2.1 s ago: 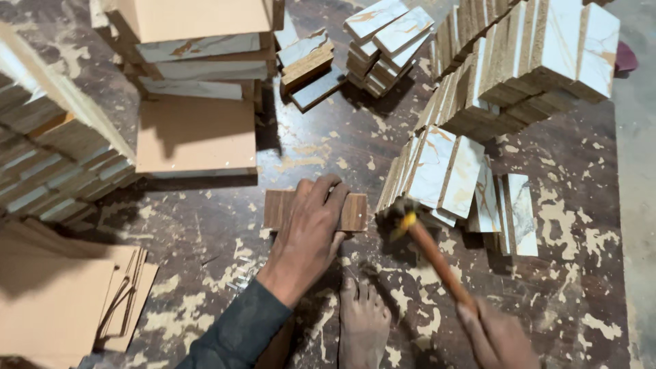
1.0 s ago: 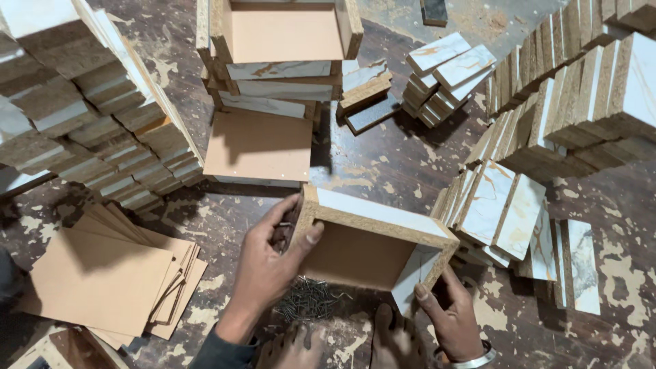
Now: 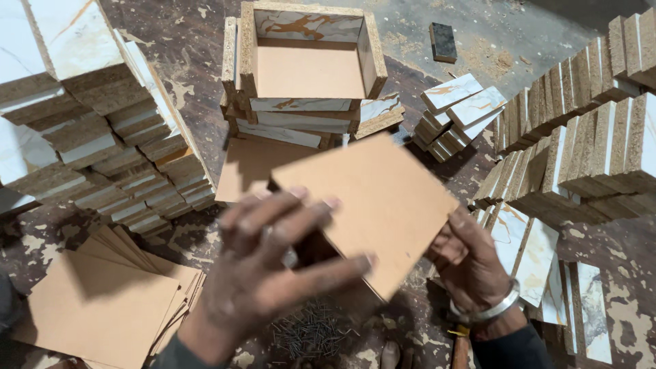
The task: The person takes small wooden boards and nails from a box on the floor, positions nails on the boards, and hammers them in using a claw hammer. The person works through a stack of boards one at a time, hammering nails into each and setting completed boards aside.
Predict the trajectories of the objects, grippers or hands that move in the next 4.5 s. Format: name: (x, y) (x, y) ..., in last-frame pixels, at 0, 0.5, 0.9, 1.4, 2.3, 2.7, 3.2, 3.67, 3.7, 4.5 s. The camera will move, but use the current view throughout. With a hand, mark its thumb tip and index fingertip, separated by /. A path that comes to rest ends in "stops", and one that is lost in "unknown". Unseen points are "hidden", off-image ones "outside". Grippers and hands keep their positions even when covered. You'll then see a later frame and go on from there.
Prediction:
assembled wooden box: (364, 210) (332, 58) (313, 54) (313, 54) hidden hidden hidden hidden hidden hidden
marble-patterned chipboard piece: (506, 234) (506, 234) (506, 234) (502, 240) (374, 290) (359, 287) (362, 281) (327, 279) (325, 279) (309, 277)
thin tan hardboard sheet: (97, 311) (97, 311) (97, 311) (97, 311) (97, 311) (118, 296) (294, 236) (301, 221) (301, 221) (305, 217)
left hand: (347, 263)/(364, 255) (277, 116)/(242, 60) (285, 128)/(235, 74) (291, 301)/(278, 269) (252, 298)/(233, 274) (184, 337)/(163, 305) (298, 295)/(308, 286) (305, 288)/(310, 252) (304, 289)/(304, 250) (275, 285)/(269, 271)
right hand: (450, 216)/(427, 195) (393, 90)/(400, 88) (373, 120)/(407, 72) (463, 266)/(507, 241) (405, 304)/(398, 288) (388, 299)/(383, 282) (384, 289)/(374, 271) (355, 276)/(349, 258) (354, 276)/(349, 258) (342, 276)/(352, 256)

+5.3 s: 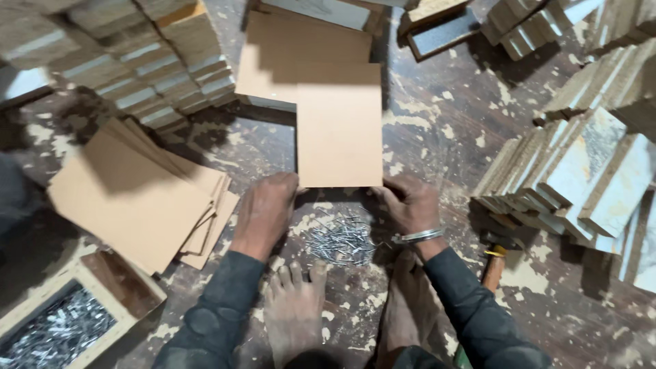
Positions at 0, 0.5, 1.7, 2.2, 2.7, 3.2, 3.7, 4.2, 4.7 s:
hammer with wooden handle: (491, 279) (491, 279) (482, 291) (452, 267) (439, 261) (429, 254) (427, 249) (436, 257) (430, 242)
small steel nail: hidden hidden hidden hidden (353, 222) (371, 183) stops
left hand: (287, 189)/(289, 190) (283, 191)/(287, 191) (328, 245)/(331, 228) (334, 233)/(331, 229) (349, 213)/(353, 208) (364, 185)/(364, 179) (363, 186)/(364, 177) (366, 185)/(364, 180) (360, 183)/(363, 181)
right hand: (377, 186)/(383, 176) (378, 183)/(384, 183) (463, 288)/(499, 276) (438, 253)/(427, 233) (426, 285)/(417, 279) (423, 283)/(423, 277) (424, 280)/(428, 278) (432, 276)/(435, 275) (429, 272)/(435, 274)

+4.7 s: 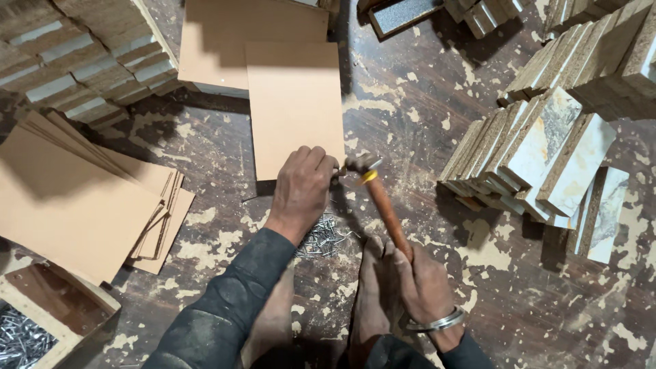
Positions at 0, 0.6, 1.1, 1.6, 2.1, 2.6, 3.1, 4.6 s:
hammer with wooden handle: (396, 232) (417, 195) (412, 191) (412, 191) (419, 211) (434, 221) (393, 233) (402, 241)
left hand: (327, 172)/(330, 169) (281, 187)/(266, 155) (260, 184)/(267, 170) (258, 178)/(270, 168) (254, 183)/(266, 167) (251, 187)/(264, 166) (249, 183)/(264, 166) (247, 183)/(261, 171)
right hand: (400, 257)/(406, 258) (394, 208)/(407, 183) (347, 176)/(353, 171) (350, 175)/(358, 174) (403, 225)/(428, 207) (431, 272)/(428, 260) (400, 261)/(396, 266) (411, 258)/(398, 283)

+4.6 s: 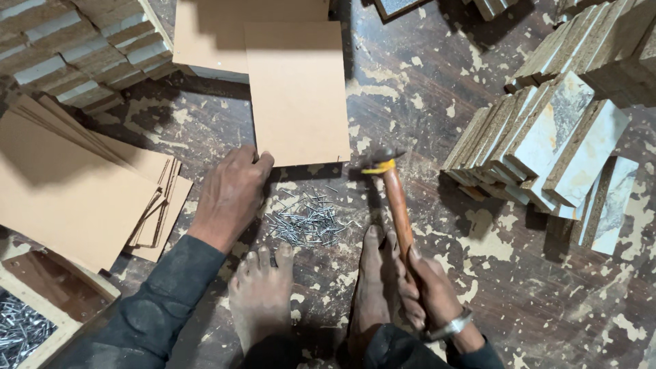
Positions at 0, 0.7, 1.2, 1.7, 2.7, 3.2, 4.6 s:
hammer with wooden handle: (403, 231) (408, 217) (392, 208) (391, 228) (393, 234) (405, 234) (407, 211)
right hand: (412, 248)/(399, 272) (412, 234)/(395, 257) (399, 223)/(384, 247) (401, 247)/(386, 273) (407, 260)/(396, 287) (407, 251)/(408, 246) (408, 239)/(404, 234)

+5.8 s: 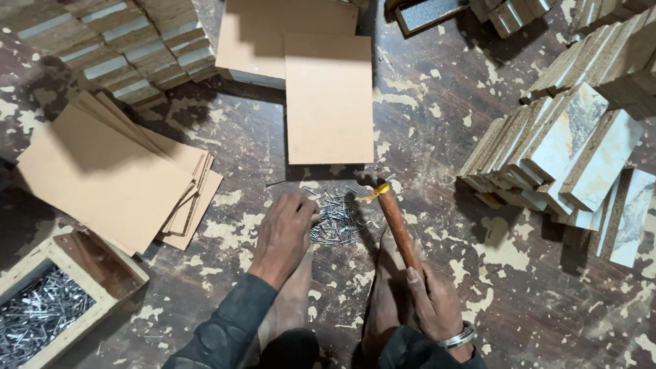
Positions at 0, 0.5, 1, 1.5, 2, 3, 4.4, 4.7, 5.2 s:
hammer with wooden handle: (405, 246) (407, 241) (405, 241) (399, 232) (375, 224) (385, 219) (393, 233) (395, 221) (371, 219)
small steel nail: hidden hidden (312, 216) (319, 190) (306, 163) (314, 162) (311, 163) (311, 163) hidden
left hand: (313, 215)/(311, 211) (309, 221)/(323, 213) (309, 213)/(319, 199) (313, 201)/(320, 185) (301, 166)/(298, 157) (310, 165)/(310, 157) (298, 172)/(303, 153) (303, 168)/(288, 128) (305, 168)/(288, 128)
right hand: (413, 271)/(411, 264) (415, 270)/(412, 272) (414, 269)/(411, 268) (409, 259)/(406, 263) (388, 248)/(391, 247) (399, 243)/(395, 252) (398, 246)/(394, 237) (397, 241)/(396, 236) (395, 234)/(392, 238)

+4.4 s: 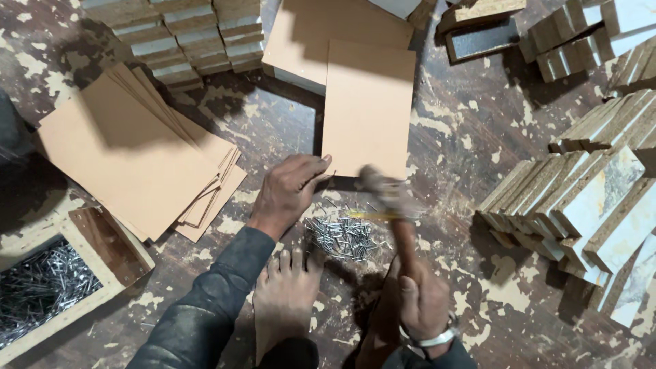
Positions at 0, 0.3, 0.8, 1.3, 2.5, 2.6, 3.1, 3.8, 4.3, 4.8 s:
hammer with wooden handle: (406, 256) (409, 245) (384, 237) (449, 259) (481, 249) stops
thin tan hardboard sheet: (369, 109) (366, 109) (368, 108) (368, 108) (439, 167) (428, 161) (426, 159) (442, 148) (426, 146) (428, 143)
marble-patterned chipboard piece: (625, 225) (625, 225) (625, 225) (625, 225) (625, 225) (625, 225) (625, 225) (452, 282) (387, 206) (397, 207)
left hand: (317, 177)/(327, 160) (324, 175)/(318, 133) (325, 174)/(316, 132) (342, 167)/(321, 140) (364, 219)/(357, 197) (362, 221)/(355, 195) (359, 185)/(361, 192) (360, 168)/(364, 181) (358, 175)/(357, 170) (363, 184)/(359, 176)
right hand: (406, 268)/(401, 257) (406, 264)/(404, 257) (403, 255)/(398, 257) (439, 277)/(435, 283) (420, 223)/(410, 218) (407, 217)/(394, 217) (465, 249)/(473, 252) (479, 310)/(468, 295) (417, 221)/(415, 211) (430, 221)/(438, 208)

